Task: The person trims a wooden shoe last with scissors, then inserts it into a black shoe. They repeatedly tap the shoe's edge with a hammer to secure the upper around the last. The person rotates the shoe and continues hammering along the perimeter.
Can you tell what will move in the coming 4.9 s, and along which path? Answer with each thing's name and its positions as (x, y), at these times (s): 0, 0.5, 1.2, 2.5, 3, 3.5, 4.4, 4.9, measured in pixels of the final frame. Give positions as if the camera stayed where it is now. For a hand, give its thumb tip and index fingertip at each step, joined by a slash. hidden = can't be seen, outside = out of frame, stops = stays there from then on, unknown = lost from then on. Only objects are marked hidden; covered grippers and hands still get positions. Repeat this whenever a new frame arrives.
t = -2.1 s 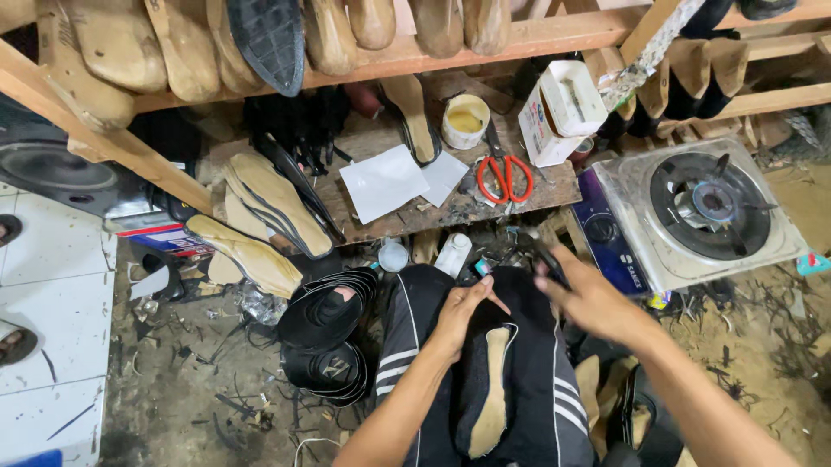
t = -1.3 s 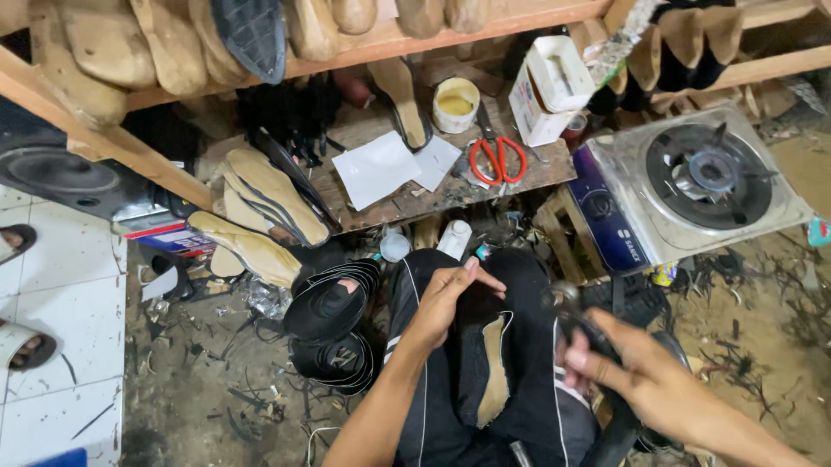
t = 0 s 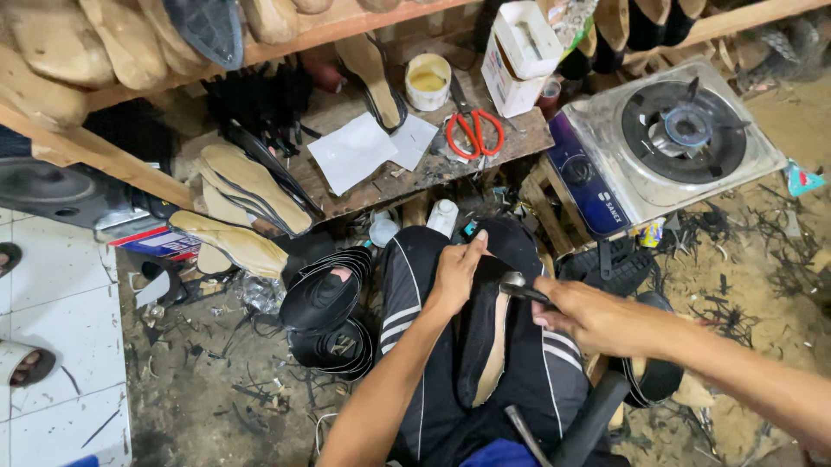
black shoe on a wooden last: (486, 337) (493, 341) (492, 337) (492, 338) (488, 336) (490, 338) (478, 283) (454, 280)
metal pincers with dark handles: (539, 297) (535, 303) (536, 294) (553, 292) (564, 301) (574, 304) (524, 319) (503, 315)
left hand: (482, 232)/(494, 262) (492, 239)/(497, 268) (491, 235)/(495, 267) (487, 237)/(495, 265) (487, 238)/(496, 266) (487, 241)/(497, 271) (446, 210)/(474, 244) (413, 191)/(446, 243)
right hand: (530, 323)/(534, 310) (589, 347)/(552, 305) (577, 316)/(558, 294) (553, 313)/(552, 296) (549, 312)/(550, 309) (555, 310)/(563, 315) (530, 342)/(532, 315) (513, 340)/(526, 324)

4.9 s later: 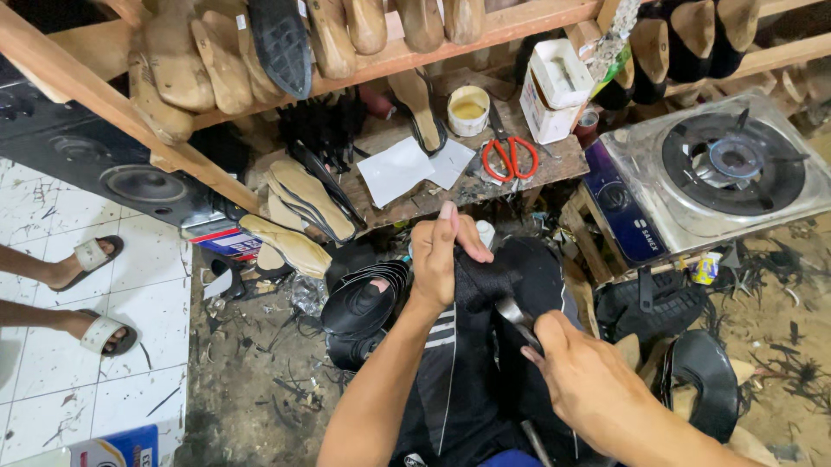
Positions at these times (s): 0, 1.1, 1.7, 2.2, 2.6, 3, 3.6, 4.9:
black shoe on a wooden last: (478, 292) (458, 291) (448, 289) (447, 290) (445, 279) (485, 273) (512, 289) (500, 335)
metal pincers with dark handles: (530, 335) (506, 339) (496, 336) (494, 336) (471, 350) (488, 456) hidden hidden
cobbler's hammer with curved head and black handle: (540, 451) (540, 451) (540, 451) (540, 451) (540, 451) (553, 445) (503, 322) (637, 321)
left hand: (444, 208)/(473, 257) (410, 230)/(433, 273) (393, 234)/(416, 275) (391, 237)/(412, 278) (371, 227)/(394, 262) (383, 239)/(402, 257) (418, 244)/(438, 263) (490, 217)/(496, 241)
right hand: (535, 356)/(547, 340) (505, 362)/(511, 341) (485, 358)/(489, 338) (476, 355)/(477, 340) (475, 388)/(478, 363) (591, 434)/(576, 412) (493, 336)/(503, 330) (593, 343)/(600, 321)

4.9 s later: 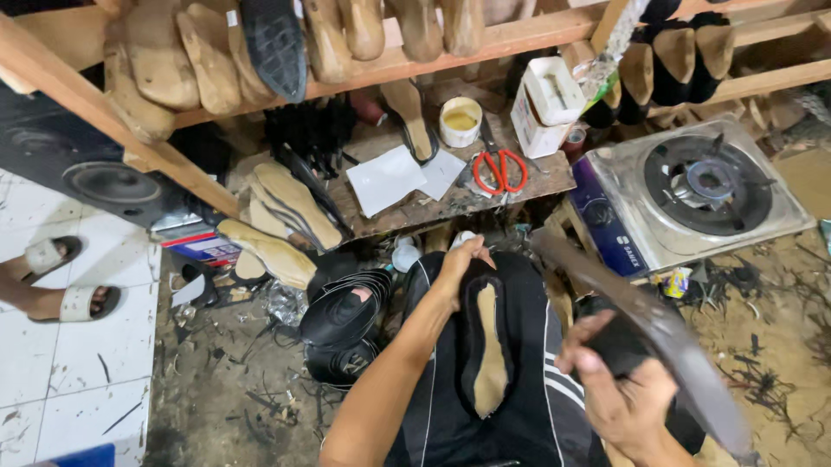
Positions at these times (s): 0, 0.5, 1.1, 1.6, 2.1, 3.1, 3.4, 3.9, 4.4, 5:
black shoe on a wooden last: (486, 348) (494, 348) (493, 346) (494, 348) (494, 346) (503, 351) (474, 307) (477, 307) (478, 310) (485, 352)
cobbler's hammer with curved head and black handle: (628, 340) (613, 363) (536, 336) (532, 337) (562, 333) (611, 361) (639, 311) (587, 316) (578, 335) (652, 368)
left hand: (478, 229)/(483, 253) (499, 231)/(506, 253) (497, 231)/(500, 249) (495, 233)/(501, 253) (498, 233)/(502, 253) (531, 326)/(506, 260) (514, 312)/(534, 251) (509, 316)/(530, 257) (518, 316)/(535, 255) (527, 319)/(525, 267)
right hand: (584, 361)/(590, 338) (561, 365)/(564, 343) (538, 353)/(552, 325) (534, 352)/(541, 329) (540, 351)/(552, 336) (579, 373)/(579, 374) (624, 324)/(608, 331) (568, 327)/(572, 336) (563, 357)/(571, 349) (596, 368)/(597, 347)

